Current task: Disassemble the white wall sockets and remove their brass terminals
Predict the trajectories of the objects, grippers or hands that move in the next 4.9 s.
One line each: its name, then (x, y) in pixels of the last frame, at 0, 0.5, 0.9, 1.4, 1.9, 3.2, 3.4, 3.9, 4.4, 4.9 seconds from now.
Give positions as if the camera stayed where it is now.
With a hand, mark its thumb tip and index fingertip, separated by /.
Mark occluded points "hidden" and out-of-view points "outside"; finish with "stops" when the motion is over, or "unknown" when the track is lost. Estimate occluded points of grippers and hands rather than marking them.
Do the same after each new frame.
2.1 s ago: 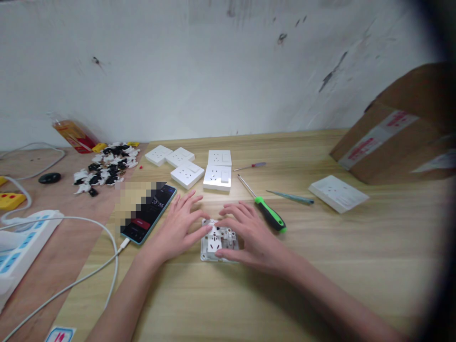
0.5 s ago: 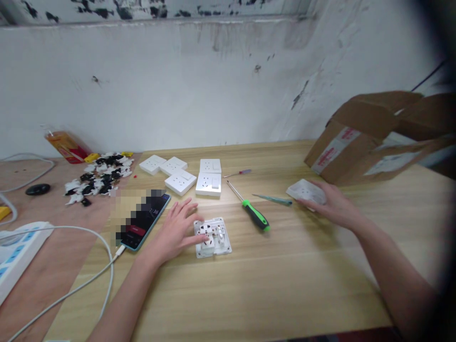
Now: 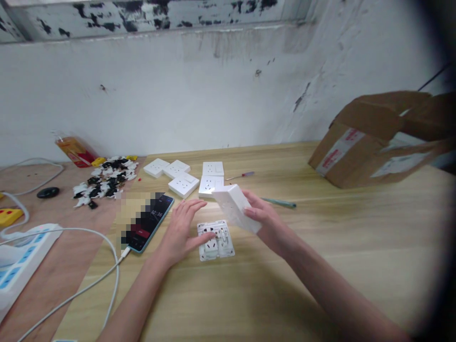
white socket faceplate with switch: (237, 208) (228, 215) (229, 215) (220, 211) (224, 217) (217, 236) (216, 236) stops
left hand: (212, 231)/(208, 204) (220, 240)/(207, 198) (215, 229)/(212, 205) (214, 232)/(214, 209) (212, 232)/(213, 204) (208, 260)/(209, 227) (207, 260)/(207, 230) (201, 251)/(203, 228) (201, 249)/(205, 231) (200, 243)/(206, 231)
right hand: (240, 208)/(227, 190) (244, 203)/(220, 207) (247, 191)/(219, 203) (226, 212)/(222, 203) (233, 203)/(226, 204) (228, 258)/(216, 218) (224, 261)/(213, 221) (220, 255)/(213, 223) (221, 261)/(213, 226) (222, 258)/(215, 227)

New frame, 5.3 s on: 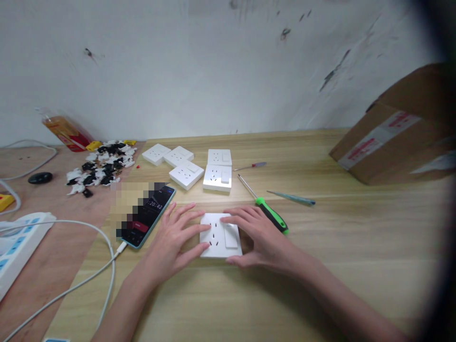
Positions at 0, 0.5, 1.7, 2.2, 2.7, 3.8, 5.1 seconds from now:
white socket faceplate with switch: (220, 235) (220, 236) (223, 224) (225, 228) (223, 219) (217, 215) (216, 214)
teal tweezers: (293, 199) (293, 199) (293, 199) (293, 199) (290, 196) (242, 228) hidden
left hand: (205, 243)/(211, 229) (206, 242)/(210, 230) (212, 233)/(219, 218) (218, 248)/(221, 224) (211, 231)/(220, 218) (208, 225)/(218, 208) (203, 225)/(221, 212)
right hand: (228, 261)/(221, 222) (229, 266)/(221, 219) (235, 239)/(230, 218) (237, 248)/(237, 223) (291, 197)/(291, 184) (265, 243)/(247, 231) (258, 240)/(234, 233)

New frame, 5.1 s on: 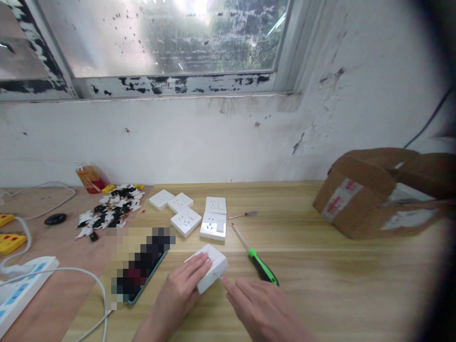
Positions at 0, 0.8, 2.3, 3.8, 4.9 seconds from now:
white socket faceplate with switch: (209, 266) (213, 269) (212, 253) (304, 259) (309, 264)
teal tweezers: hidden (227, 283) (227, 264) (337, 271) (238, 233)
white socket faceplate with switch: (214, 226) (214, 226) (214, 226) (218, 227) (220, 236)
left hand: (197, 278)/(213, 264) (207, 295)/(211, 259) (207, 276)/(197, 240) (216, 244)/(217, 224) (213, 244)/(217, 232)
right hand: (246, 298)/(224, 289) (245, 295)/(230, 291) (243, 279)/(227, 266) (319, 261)/(323, 277) (240, 246)/(231, 241)

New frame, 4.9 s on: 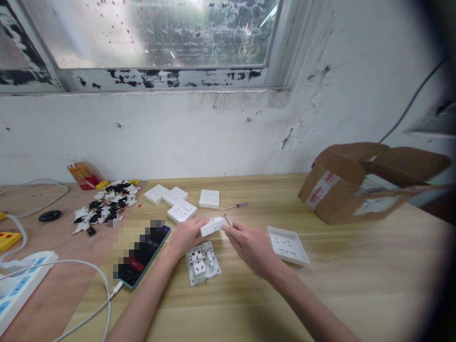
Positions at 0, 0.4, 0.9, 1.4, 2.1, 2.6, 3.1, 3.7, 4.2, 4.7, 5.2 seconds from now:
teal tweezers: (229, 222) (225, 220) (226, 228) (226, 217) (233, 215) (297, 202) (318, 221) (256, 219) hidden hidden hidden
white socket faceplate with switch: (213, 226) (212, 227) (210, 228) (209, 220) (206, 217) (276, 203) (299, 221) stops
white socket faceplate: (209, 199) (209, 199) (209, 199) (209, 199) (209, 199) (209, 199) (209, 199) (218, 197) (217, 197) (217, 199) (216, 192)
left hand: (207, 234)/(211, 223) (206, 236)/(212, 223) (210, 239)/(213, 222) (209, 242)/(207, 215) (194, 218)/(197, 216) (212, 233)/(211, 223) (212, 223)/(212, 218) (216, 202)/(214, 195) (214, 203)/(213, 196) (215, 208)/(214, 200) (211, 206)/(211, 188)
right hand: (231, 233)/(223, 230) (228, 233)/(222, 236) (223, 227)/(228, 237) (226, 220)/(223, 223) (231, 221)/(225, 212) (285, 205)/(289, 212) (309, 216)/(315, 220) (255, 219)/(250, 219) (232, 203)/(226, 201) (223, 199)/(227, 204) unknown

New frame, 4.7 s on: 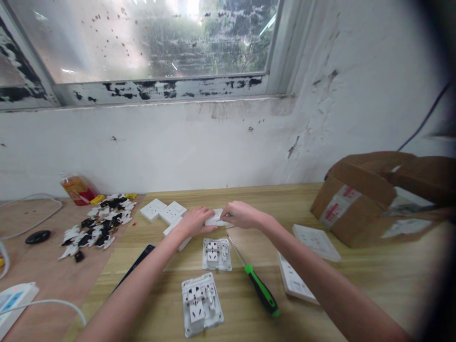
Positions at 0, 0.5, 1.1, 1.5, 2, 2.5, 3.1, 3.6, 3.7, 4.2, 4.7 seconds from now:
teal tweezers: hidden hidden (239, 202) (219, 220) (201, 227) (218, 220) (222, 214) (216, 224) (215, 231) (210, 236) (205, 241)
white socket faceplate: (217, 217) (217, 208) (227, 195) stops
white socket faceplate: (178, 235) (178, 235) (186, 234) (189, 221) (187, 222) (178, 217) (180, 212) (191, 225) (190, 227) (191, 230) (187, 230)
left hand: (216, 227)/(214, 217) (211, 225)/(211, 203) (188, 247)/(196, 224) (195, 226)/(192, 219) (184, 228)/(191, 220) (181, 220)/(181, 208) (179, 222)/(175, 212) (182, 235)/(189, 226) (182, 235)/(189, 226) (184, 238)/(193, 227) (187, 246)/(192, 228)

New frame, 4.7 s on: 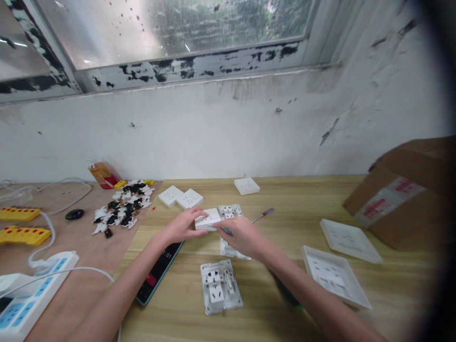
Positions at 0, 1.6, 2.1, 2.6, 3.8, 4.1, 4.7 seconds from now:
teal tweezers: (224, 230) hidden (255, 193) hidden hidden hidden (243, 182)
white socket faceplate: (207, 219) hidden (292, 210) stops
white socket faceplate: (190, 199) (193, 198) (203, 199) (204, 201) (200, 204) (204, 192) (227, 182)
left hand: (206, 233)/(210, 216) (195, 209)/(192, 195) (198, 205)/(199, 197) (198, 208)/(198, 203) (201, 216)/(203, 200) (200, 208)/(198, 189) (179, 201)/(177, 189)

